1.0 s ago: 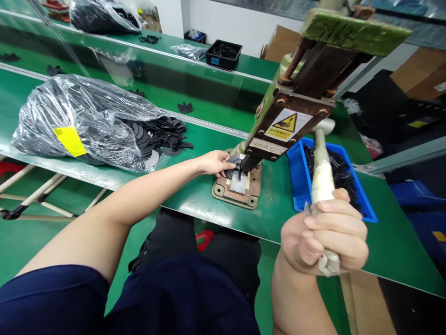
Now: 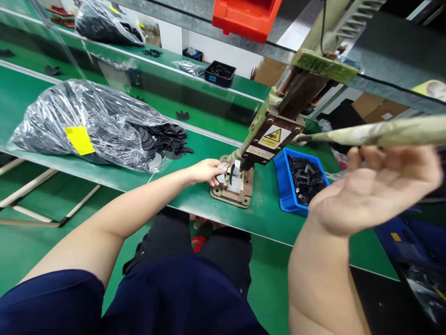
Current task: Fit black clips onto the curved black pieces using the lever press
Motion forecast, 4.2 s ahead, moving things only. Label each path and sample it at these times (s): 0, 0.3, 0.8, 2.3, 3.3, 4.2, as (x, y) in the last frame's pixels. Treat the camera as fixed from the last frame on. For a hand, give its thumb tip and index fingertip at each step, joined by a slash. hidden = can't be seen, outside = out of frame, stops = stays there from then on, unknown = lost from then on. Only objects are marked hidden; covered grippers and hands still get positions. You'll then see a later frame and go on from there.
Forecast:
curved black piece with clip: (226, 174) (229, 192) (235, 207) (213, 157) (219, 126) (219, 126)
small black clip: hidden hidden hidden hidden (327, 194) (313, 192)
left hand: (231, 170)/(224, 173) (235, 190)/(223, 192) (243, 202)/(230, 203) (215, 152)/(208, 155) (217, 152)/(213, 159) (217, 154)/(212, 160)
right hand: (349, 177)/(400, 154) (231, 200)/(235, 193) (233, 206)/(235, 205) (263, 209)/(265, 203) (319, 193)/(317, 192) (311, 190)/(310, 190)

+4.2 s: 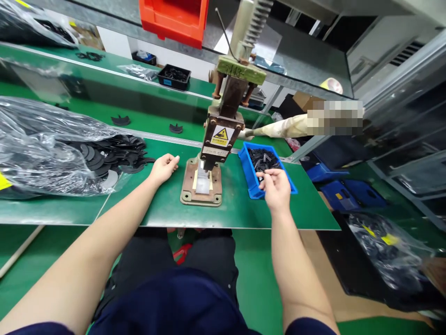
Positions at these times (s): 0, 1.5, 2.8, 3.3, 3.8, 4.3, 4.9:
tape-wrapped press lever: (300, 124) (300, 124) (250, 166) stops
small black clip: (263, 176) (198, 173) (203, 174) stops
curved black piece: hidden hidden (148, 158) (165, 170) (162, 172) (165, 172) (175, 161)
left hand: (180, 157)/(176, 164) (193, 174)/(196, 174) (146, 165)/(151, 156) (157, 175)/(164, 168) (153, 177)/(163, 169) (158, 179)/(162, 172) (178, 158)/(171, 166)
right hand: (265, 175)/(266, 174) (294, 158)/(294, 146) (246, 201)/(248, 205) stops

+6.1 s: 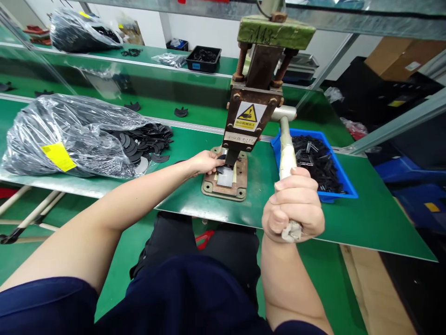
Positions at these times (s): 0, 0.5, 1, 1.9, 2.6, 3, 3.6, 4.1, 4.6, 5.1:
tape-wrapped press lever: (287, 158) (288, 157) (288, 157) (290, 156) (290, 160) (290, 159) (289, 156) (288, 156) (321, 127) (364, 87)
small black clip: (226, 167) (226, 167) (226, 167) (226, 167) (226, 167) (226, 167) (226, 167) (226, 167) (224, 166) (219, 194)
curved black piece: (221, 164) (224, 168) (225, 167) (225, 167) (225, 167) (225, 167) (225, 167) (225, 167) (224, 165) (219, 196)
curved black piece: hidden (179, 164) (184, 160) (208, 157) (216, 156) (215, 157) (215, 157) (216, 159) (214, 161) (198, 188)
left hand: (230, 163)/(217, 166) (229, 165)/(221, 169) (185, 167)/(184, 156) (217, 158)/(206, 163) (225, 161)/(215, 165) (226, 163)/(216, 165) (225, 165)/(217, 165) (224, 162)/(219, 166) (220, 160)/(214, 166) (208, 189)/(204, 193)

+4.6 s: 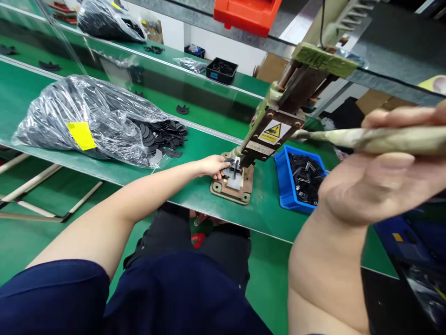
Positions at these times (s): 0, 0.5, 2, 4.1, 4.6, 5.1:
tape-wrapped press lever: (325, 150) (359, 131) stops
small black clip: (236, 171) (234, 194) (231, 202) hidden hidden hidden
curved black piece: (235, 170) (234, 196) (221, 206) hidden hidden hidden
curved black piece: (229, 165) (224, 185) (224, 194) (211, 115) stops
small black clip: hidden hidden hidden hidden (271, 189) (228, 196)
left hand: (232, 165)/(226, 169) (229, 188)/(221, 192) (230, 192)/(222, 192) (221, 152)/(216, 151) (220, 152)/(213, 155) (222, 206)/(226, 192)

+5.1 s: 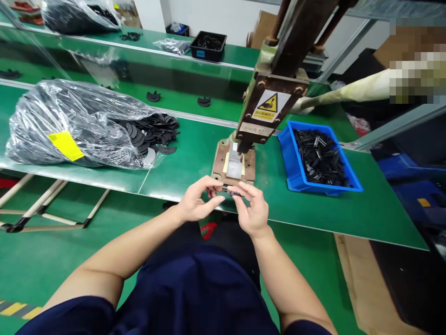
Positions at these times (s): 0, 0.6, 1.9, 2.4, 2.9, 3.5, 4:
tape-wrapped press lever: (369, 88) (432, 73) (295, 154) (284, 150) (308, 156) (306, 151) (306, 152)
small black clip: (226, 189) (232, 158) (237, 160) stops
left hand: (222, 200)/(223, 185) (227, 157)/(230, 157) unknown
right hand: (235, 198)/(240, 182) outside (280, 194)/(283, 200) (265, 184)/(270, 195) (295, 198)/(290, 201) (296, 194)/(295, 198) (299, 193)/(295, 199)

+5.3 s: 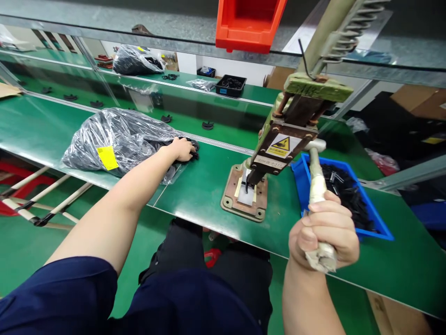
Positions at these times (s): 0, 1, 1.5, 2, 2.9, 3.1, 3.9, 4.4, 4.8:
tape-wrapped press lever: (318, 186) (319, 189) (319, 188) (315, 187) (312, 185) (312, 184) (392, 143) stops
small black clip: (247, 184) (247, 184) (247, 184) (247, 184) (247, 184) (247, 184) (240, 187) (249, 219) (247, 218)
curved black piece: (246, 185) (246, 185) (246, 185) (246, 185) (246, 185) (246, 185) (241, 187) (248, 219) (245, 213)
curved black piece: hidden (195, 155) (206, 159) (238, 176) (240, 176) (240, 177) (231, 184) (237, 209) (236, 204)
left hand: (193, 157)/(195, 153) (199, 165)/(192, 163) (213, 160)/(202, 160) (243, 181)/(234, 179) (245, 183)/(236, 180) (246, 184)/(236, 181) (240, 183)/(229, 186) (247, 215)/(233, 214) (246, 208)/(233, 208)

